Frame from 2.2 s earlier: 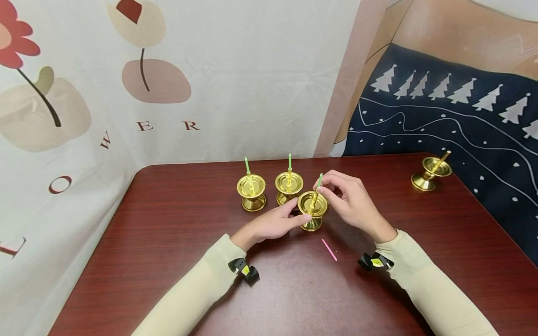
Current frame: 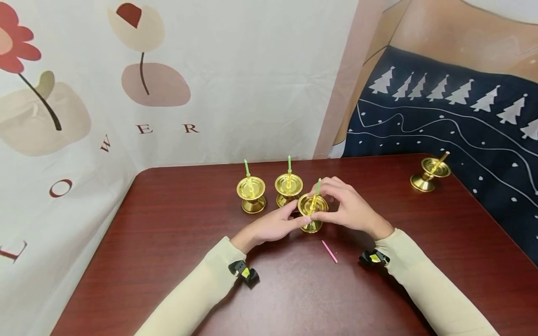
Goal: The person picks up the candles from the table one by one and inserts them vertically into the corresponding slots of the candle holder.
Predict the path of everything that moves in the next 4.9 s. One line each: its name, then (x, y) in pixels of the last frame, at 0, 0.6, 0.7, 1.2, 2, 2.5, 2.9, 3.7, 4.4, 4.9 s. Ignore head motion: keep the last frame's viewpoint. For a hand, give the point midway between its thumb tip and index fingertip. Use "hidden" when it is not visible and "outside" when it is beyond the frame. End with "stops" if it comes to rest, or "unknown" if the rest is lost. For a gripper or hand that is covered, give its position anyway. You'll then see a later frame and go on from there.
gold candle holder: (313, 211) (320, 197) (321, 193) stops
green candle: (319, 187) (328, 170) (329, 166) stops
gold candle holder: (430, 174) (430, 174) (430, 174) (430, 174) (430, 174) (410, 178) (381, 193) (341, 220) (310, 220) (308, 221)
right hand: (302, 209) (314, 192) (317, 188) (358, 162) (435, 165) (408, 175) (379, 190) (346, 216) (325, 229) (324, 253)

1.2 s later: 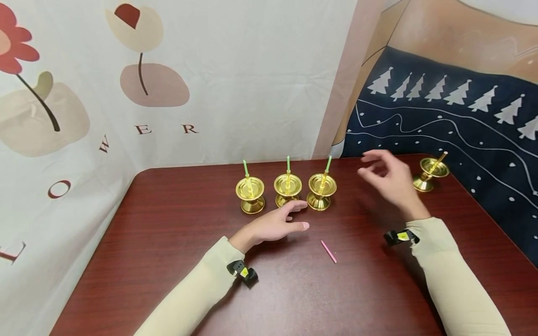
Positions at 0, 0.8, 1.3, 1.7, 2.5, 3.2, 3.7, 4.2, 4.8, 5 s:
gold candle holder: (430, 173) (428, 174) (408, 178) (380, 193) (340, 220) (309, 220) stops
right hand: (357, 162) (433, 165) (406, 175) (378, 190) (345, 216) (324, 229) (323, 254) (322, 251) (326, 249) (327, 244)

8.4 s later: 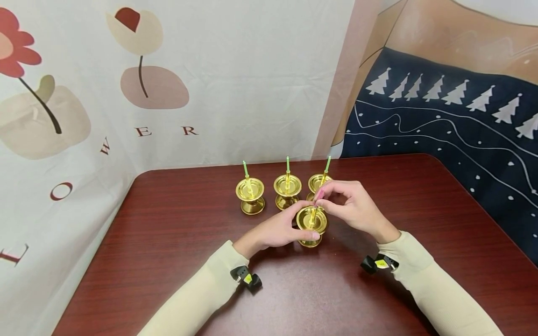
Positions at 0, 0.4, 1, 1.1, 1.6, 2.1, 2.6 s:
right hand: (310, 203) (309, 204) (309, 204) (309, 204) (309, 204) (305, 213) (300, 227)

